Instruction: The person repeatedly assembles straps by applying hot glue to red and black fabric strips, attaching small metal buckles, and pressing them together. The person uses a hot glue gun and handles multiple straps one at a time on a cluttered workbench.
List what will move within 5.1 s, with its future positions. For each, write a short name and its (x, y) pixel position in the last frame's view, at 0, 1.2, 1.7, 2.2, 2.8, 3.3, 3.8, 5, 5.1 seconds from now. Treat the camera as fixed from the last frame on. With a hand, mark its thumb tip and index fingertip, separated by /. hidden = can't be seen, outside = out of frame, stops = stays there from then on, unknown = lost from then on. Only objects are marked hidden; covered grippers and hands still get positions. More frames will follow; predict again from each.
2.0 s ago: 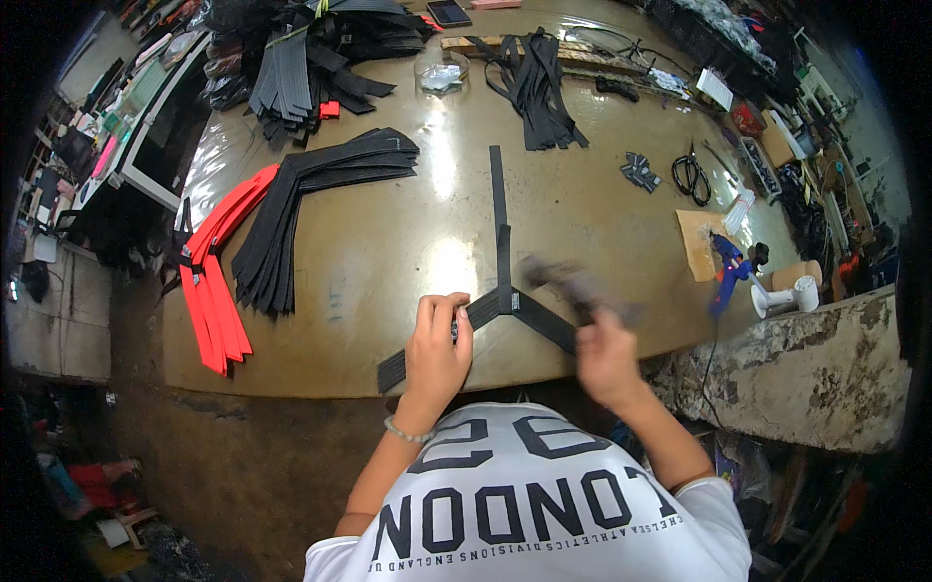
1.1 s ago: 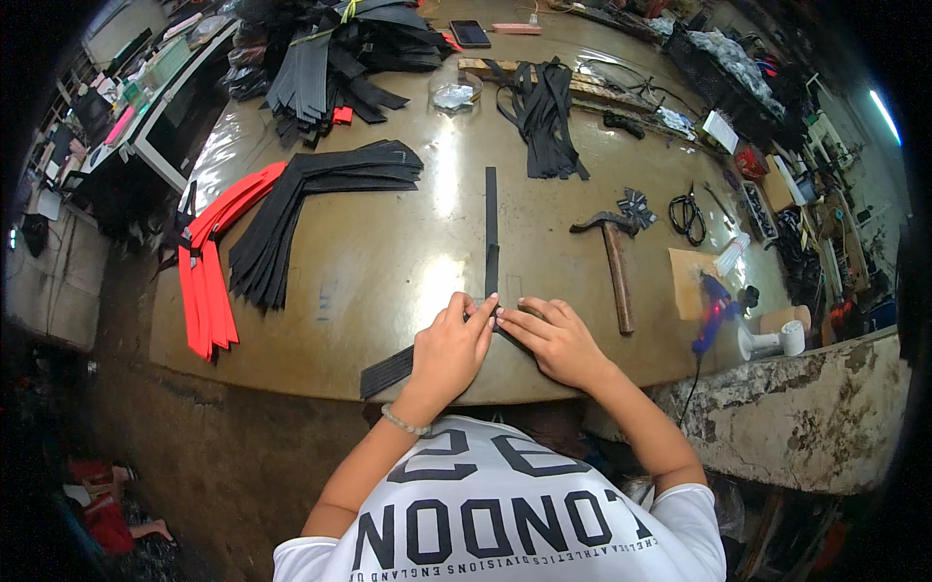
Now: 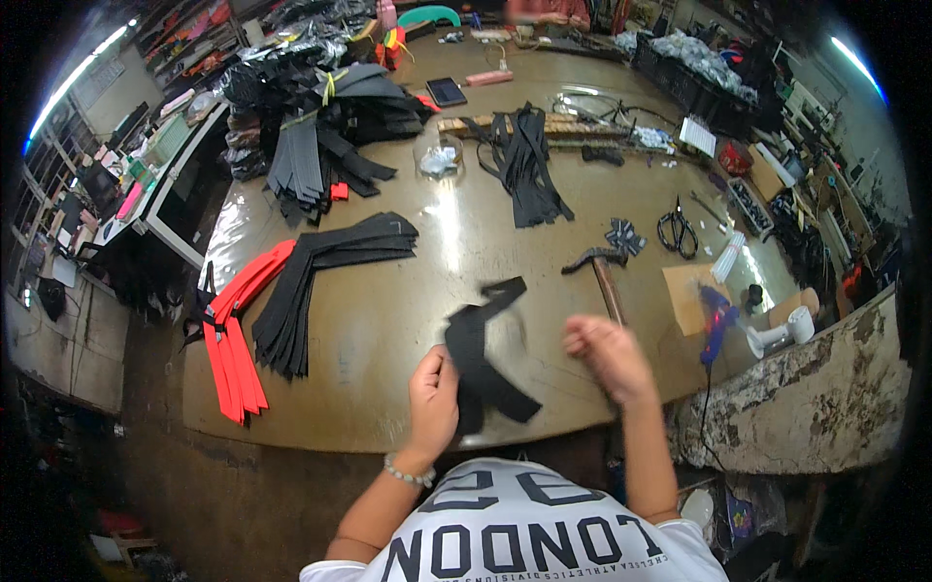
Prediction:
black Y-shaped strap assembly: (469, 342) (489, 351) stops
blue hot glue gun: (717, 316) (717, 316) (717, 316) (721, 298) (540, 317) (545, 376) (717, 312) stops
bunch of small printed labels: hidden hidden hidden hidden hidden hidden (444, 377) (485, 384) (468, 381)
left hand: (452, 354)/(464, 352) (480, 360)/(477, 350) (479, 365)/(488, 345) (469, 370)/(469, 359) (480, 370)/(480, 361) (477, 369)/(478, 358) (431, 356)/(441, 327) (477, 367)/(478, 366) (457, 355)/(459, 357)
right hand: (577, 323)/(561, 319) (498, 353)/(483, 330) (504, 446)/(495, 437) (711, 295)/(727, 289) (537, 333)/(551, 294) (547, 389)/(556, 356) (692, 327)/(692, 337) (497, 373)/(496, 361) (501, 377)/(500, 367)

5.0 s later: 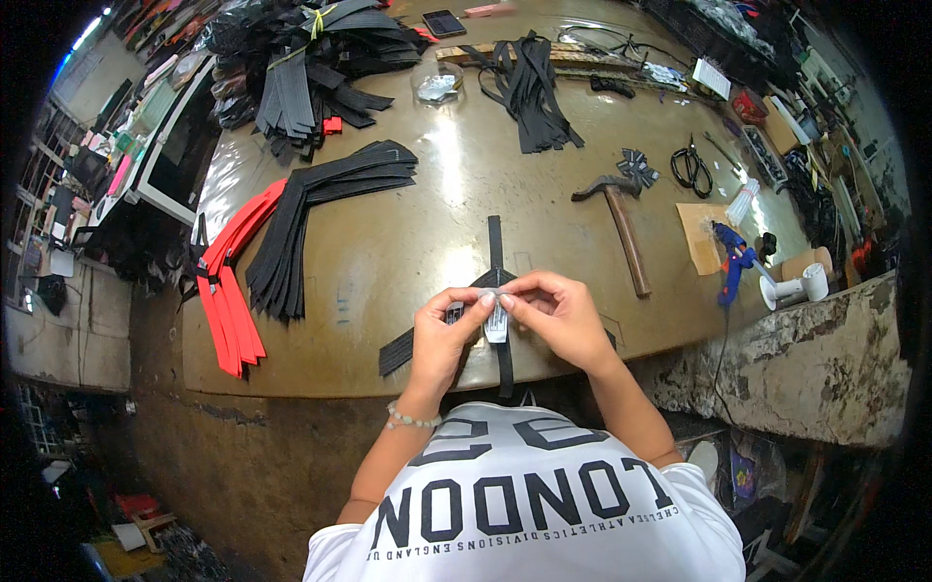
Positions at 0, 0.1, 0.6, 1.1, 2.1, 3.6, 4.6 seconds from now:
bunch of small printed labels: (492, 317) (474, 314) (431, 316) (440, 322) (461, 334) (462, 300) hidden
small black-and-white label: hidden (497, 313) (467, 346) (484, 347) (515, 306) (489, 288) (486, 286)
left hand: (483, 298)/(484, 297) (461, 285)/(464, 288) (417, 265)/(418, 261) (418, 267)/(421, 259) (500, 314)/(503, 296) (486, 291)/(473, 291) (491, 293)/(485, 289)
right hand: (505, 304)/(504, 292) (510, 309)/(508, 299) (496, 374)/(490, 362) (514, 373)/(513, 367) (519, 328)/(518, 316) (498, 283)/(512, 284) (502, 265)/(501, 258)

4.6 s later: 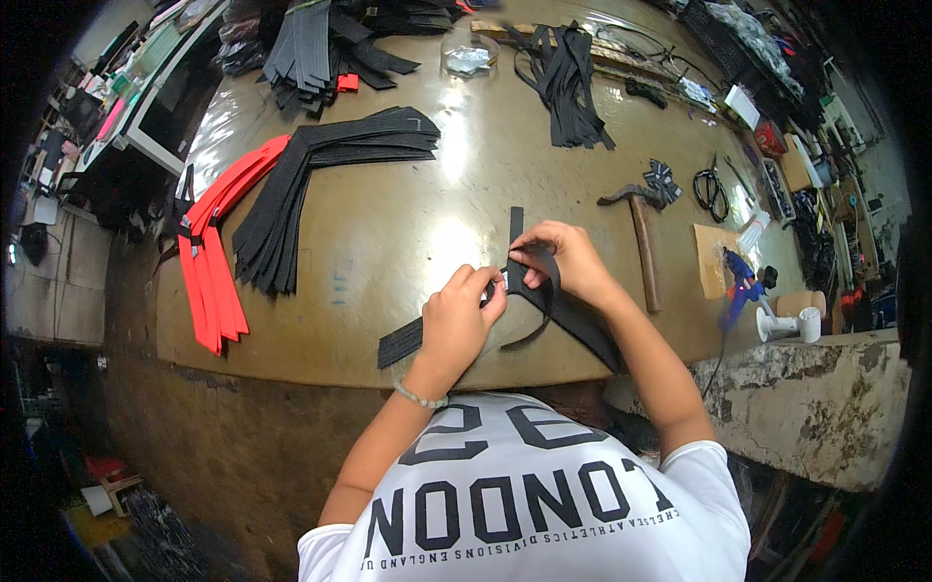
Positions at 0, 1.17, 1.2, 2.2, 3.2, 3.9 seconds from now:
wooden-handled hammer: (644, 240) (563, 298) (551, 304) (660, 265) stops
black Y-shaped strap assembly: (517, 278) (511, 274) (508, 277) (194, 237) stops
small black-and-white label: (502, 282) (499, 280) (497, 281) (194, 250) stops
narrow black fabric strip: hidden hidden hidden hidden (547, 203) (527, 269)
left hand: (503, 288)/(496, 282) (486, 292)/(481, 274) (486, 292)/(481, 273) (191, 255)/(186, 256) (511, 278)/(522, 299) (510, 369)/(499, 368)
right hand: (516, 259)/(515, 252) (552, 317)/(574, 320) (544, 324)/(568, 327) (656, 254)/(669, 252) (529, 305)/(530, 289) (553, 241)/(545, 239)

